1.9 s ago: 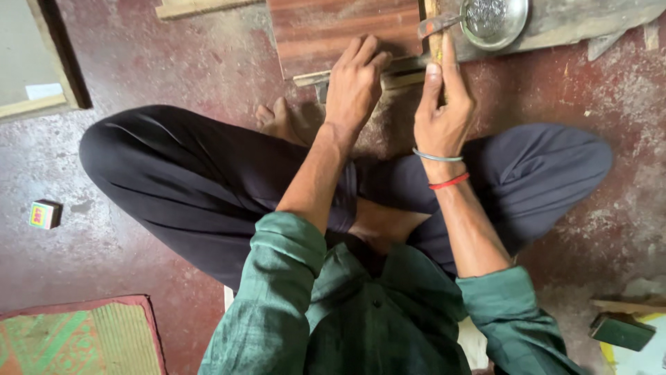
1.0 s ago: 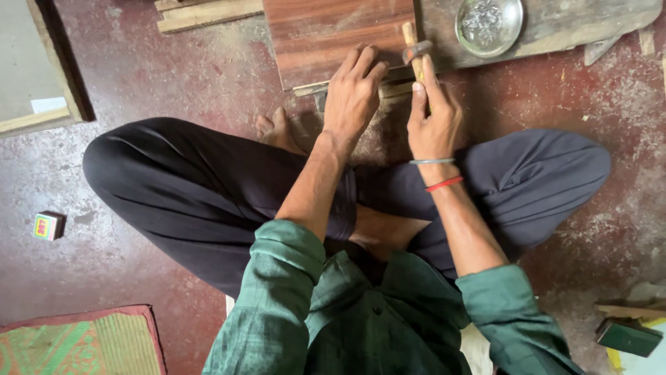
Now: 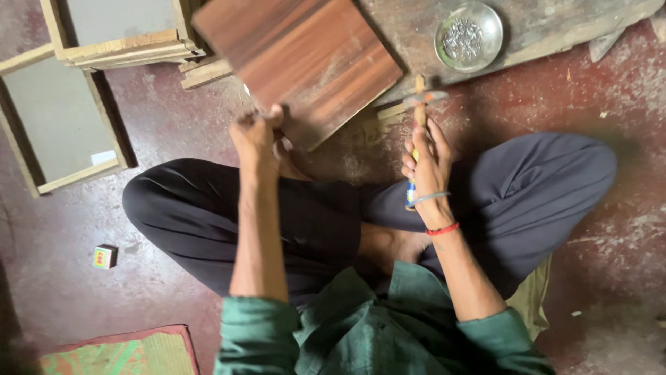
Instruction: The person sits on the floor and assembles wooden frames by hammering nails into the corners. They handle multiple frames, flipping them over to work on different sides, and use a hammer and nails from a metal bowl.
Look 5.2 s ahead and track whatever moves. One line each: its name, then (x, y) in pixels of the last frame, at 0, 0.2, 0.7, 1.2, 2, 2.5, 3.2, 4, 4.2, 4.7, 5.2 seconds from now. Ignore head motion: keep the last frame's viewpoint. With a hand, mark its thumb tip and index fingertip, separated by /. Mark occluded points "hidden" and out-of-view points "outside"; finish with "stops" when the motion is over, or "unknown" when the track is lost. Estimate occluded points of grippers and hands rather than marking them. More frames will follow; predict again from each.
small hammer with wooden handle: (418, 135) (399, 130) (388, 115) (384, 91) (366, 107) (366, 102) (418, 160) (409, 157) (406, 159) stops
frame with red-brown wood-grain panel: (299, 54) (299, 71) (282, 112) (272, 116) (268, 119) (267, 119) (300, 94) (338, 32) (343, 34) (349, 39) (347, 47)
left hand: (278, 109)/(268, 107) (295, 134)/(282, 137) (310, 169)/(295, 171) (309, 170)/(291, 170) (307, 171)/(285, 171) (309, 170)/(285, 168) (314, 155)/(299, 152) (298, 74)/(281, 56) (297, 68)/(278, 48) (306, 104)/(301, 86) (305, 115)/(313, 96)
right hand: (416, 129)/(412, 117) (402, 117)/(405, 102) (391, 100)/(393, 90) (381, 72)/(381, 70) (370, 88)/(373, 83) (369, 83)/(371, 77) (412, 151)/(411, 146) (400, 154)/(398, 146) (396, 156)/(395, 147) stops

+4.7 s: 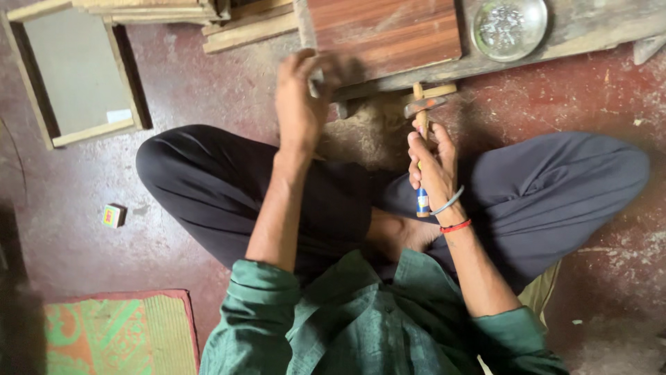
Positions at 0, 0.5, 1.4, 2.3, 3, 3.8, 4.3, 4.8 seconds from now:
small hammer with wooden handle: (421, 143) (420, 143) (440, 39) (459, 53) (460, 54) (459, 55) (460, 55) (460, 60)
frame with red-brown wood-grain panel: (381, 8) (379, 16) (362, 12) (367, 18) (371, 17) (375, 16) (377, 16) (377, 22)
left hand: (327, 75)/(325, 55) (323, 87)/(335, 68) (307, 87)/(303, 75) (315, 87)/(312, 78) (319, 84)/(319, 81) (326, 82)/(332, 76) (322, 80)/(332, 74) (319, 89)/(329, 78)
right hand: (411, 136)/(412, 127) (410, 137)/(411, 127) (426, 41)/(443, 22) (434, 45)/(459, 26) (436, 49)/(461, 27) (435, 48)/(455, 34) (434, 52)/(454, 36) (433, 56)/(453, 37)

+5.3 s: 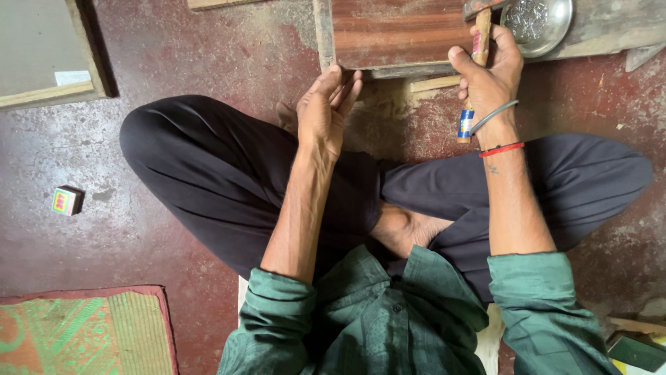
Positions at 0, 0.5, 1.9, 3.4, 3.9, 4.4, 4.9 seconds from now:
small hammer with wooden handle: (478, 56) (478, 56) (478, 57) (384, 65) (391, 48) (399, 42) (367, 46)
frame with red-brown wood-grain panel: (402, 6) (401, 6) (401, 9) outside stops
left hand: (333, 72)/(341, 65) (335, 71)/(345, 66) (335, 72)/(340, 65) (348, 80)/(353, 58) (352, 78)/(358, 52) (367, 70)/(373, 55) (549, 27)/(554, 17)
right hand: (451, 52)/(472, 34) (451, 50)/(472, 34) (452, 51)/(472, 34) (372, 70)/(385, 56) (377, 50)/(392, 52) (384, 48)/(408, 40) (379, 45)/(380, 31)

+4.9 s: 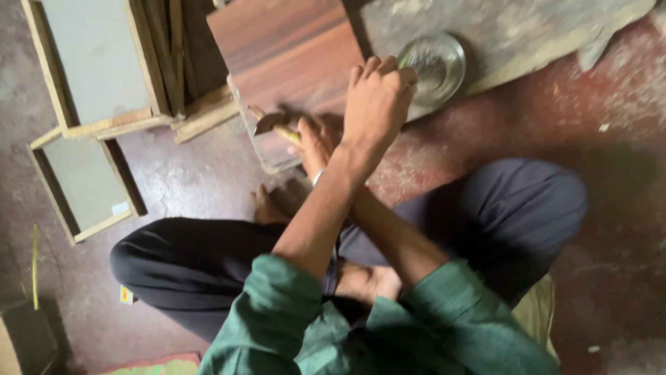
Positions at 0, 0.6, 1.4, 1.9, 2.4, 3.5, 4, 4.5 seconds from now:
small hammer with wooden handle: (291, 136) (289, 137) (291, 134) (297, 135) (297, 131) (309, 120) stops
left hand: (408, 93)/(409, 84) (411, 77)/(418, 60) (403, 77)/(412, 61) (411, 77)/(415, 76) (403, 73)/(413, 66) (299, 148)/(292, 142) stops
right hand: (300, 134)/(300, 122) (294, 147)/(301, 135) (287, 148)/(300, 131) (288, 147)/(304, 134) (291, 146)/(306, 132) (303, 136)/(321, 129) stops

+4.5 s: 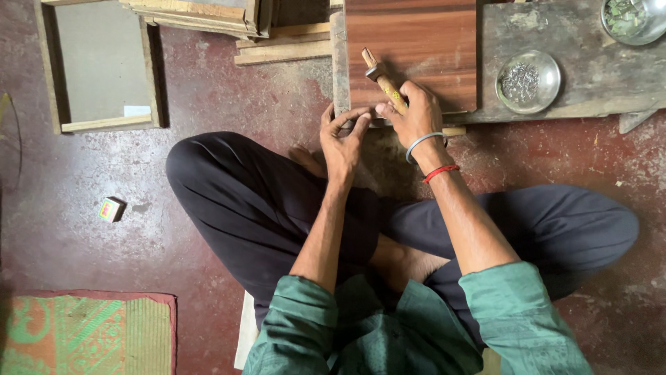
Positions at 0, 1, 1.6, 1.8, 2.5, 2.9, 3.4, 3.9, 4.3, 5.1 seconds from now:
small hammer with wooden handle: (392, 93) (393, 94) (392, 121) (390, 121) (398, 119) (387, 124) (395, 124) (394, 122) (386, 126) (404, 141)
left hand: (367, 118)/(363, 109) (367, 119)/(364, 111) (369, 119)/(366, 112) (368, 119)/(365, 112) (369, 121)/(365, 112) (369, 120)/(365, 112) (369, 121)/(365, 111) (368, 121)/(364, 111) (369, 121)/(364, 111) (361, 82)/(322, 57)
right hand: (378, 106)/(402, 106) (378, 105)/(399, 103) (387, 123)/(392, 99) (384, 128)/(389, 105) (390, 128)/(397, 106) (386, 129)/(395, 106) (384, 132)/(392, 108) (384, 129)/(395, 107) (383, 129)/(392, 107) (396, 147)/(418, 119)

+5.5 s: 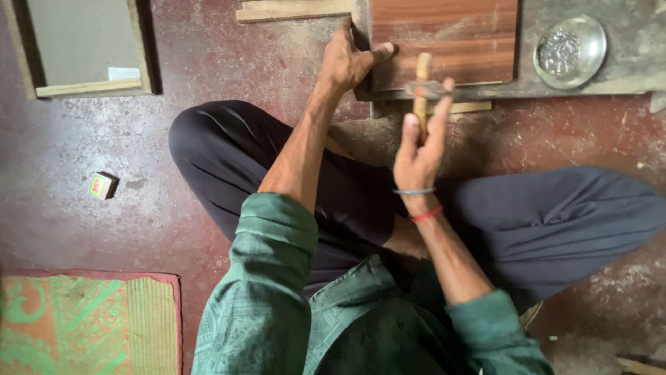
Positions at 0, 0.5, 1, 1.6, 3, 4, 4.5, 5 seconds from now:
small hammer with wooden handle: (419, 112) (397, 105) (419, 98) (394, 103) (424, 95) (590, 140) (569, 110) (544, 112)
left hand: (390, 51)/(357, 21) (388, 49)/(355, 21) (388, 49)/(358, 24) (383, 49)/(354, 26) (382, 50)/(344, 21) (527, 70)/(549, 52) (544, 57)/(546, 52) (511, 56)/(532, 39)
right hand: (411, 117)/(453, 86) (397, 106)/(436, 77) (408, 108)/(446, 83) (392, 105)/(421, 70) (421, 103)/(446, 69) (613, 128)/(629, 118) (560, 109)/(599, 85) (528, 111)/(556, 78)

